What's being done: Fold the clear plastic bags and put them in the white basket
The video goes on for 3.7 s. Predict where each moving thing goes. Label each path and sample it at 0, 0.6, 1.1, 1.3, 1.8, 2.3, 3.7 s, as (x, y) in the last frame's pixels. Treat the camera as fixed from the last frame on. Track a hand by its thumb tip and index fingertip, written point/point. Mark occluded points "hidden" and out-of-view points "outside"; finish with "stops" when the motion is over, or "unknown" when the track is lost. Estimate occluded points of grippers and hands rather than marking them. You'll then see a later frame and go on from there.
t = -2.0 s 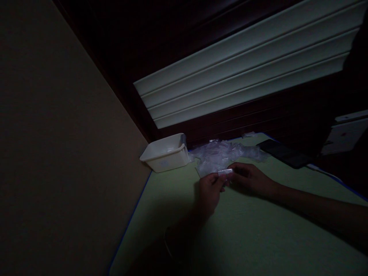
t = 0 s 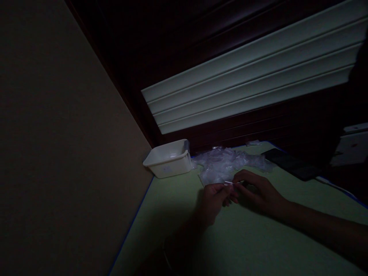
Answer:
right hand: (237, 185)/(234, 186) (234, 184)/(232, 184) (235, 176)/(237, 184) (235, 176)/(236, 183) (235, 177)/(235, 182) (233, 183)/(232, 187) (234, 186)/(226, 184)

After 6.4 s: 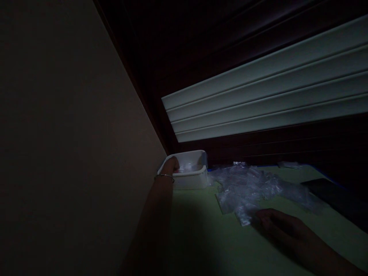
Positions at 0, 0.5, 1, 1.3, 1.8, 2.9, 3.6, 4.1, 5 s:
clear plastic bag: hidden hidden hidden hidden hidden (241, 169) (237, 196) (236, 197) (247, 188)
right hand: (261, 221)/(256, 226) (260, 222)/(256, 230) (261, 223)/(259, 231) (260, 223)/(258, 231) (262, 226)/(264, 237) (273, 247)/(260, 236) outside/(256, 272) outside (276, 231)/(263, 203)

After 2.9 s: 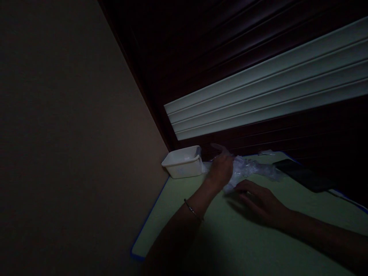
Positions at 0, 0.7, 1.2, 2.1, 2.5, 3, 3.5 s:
clear plastic bag: (225, 156) (225, 179) (224, 179) (231, 170) (234, 176) (231, 182) (236, 188)
left hand: (230, 163)/(232, 161) (254, 189)/(254, 188) (252, 188)/(252, 187) (237, 180)/(241, 179) (239, 184)/(243, 179) (225, 177)/(220, 170) (225, 179)/(224, 178)
right hand: (240, 197)/(234, 194) (232, 218)/(231, 217) (230, 226)/(225, 217) (245, 190)/(236, 173) (247, 190)/(239, 170) (248, 179)/(248, 181) (249, 176)/(252, 177)

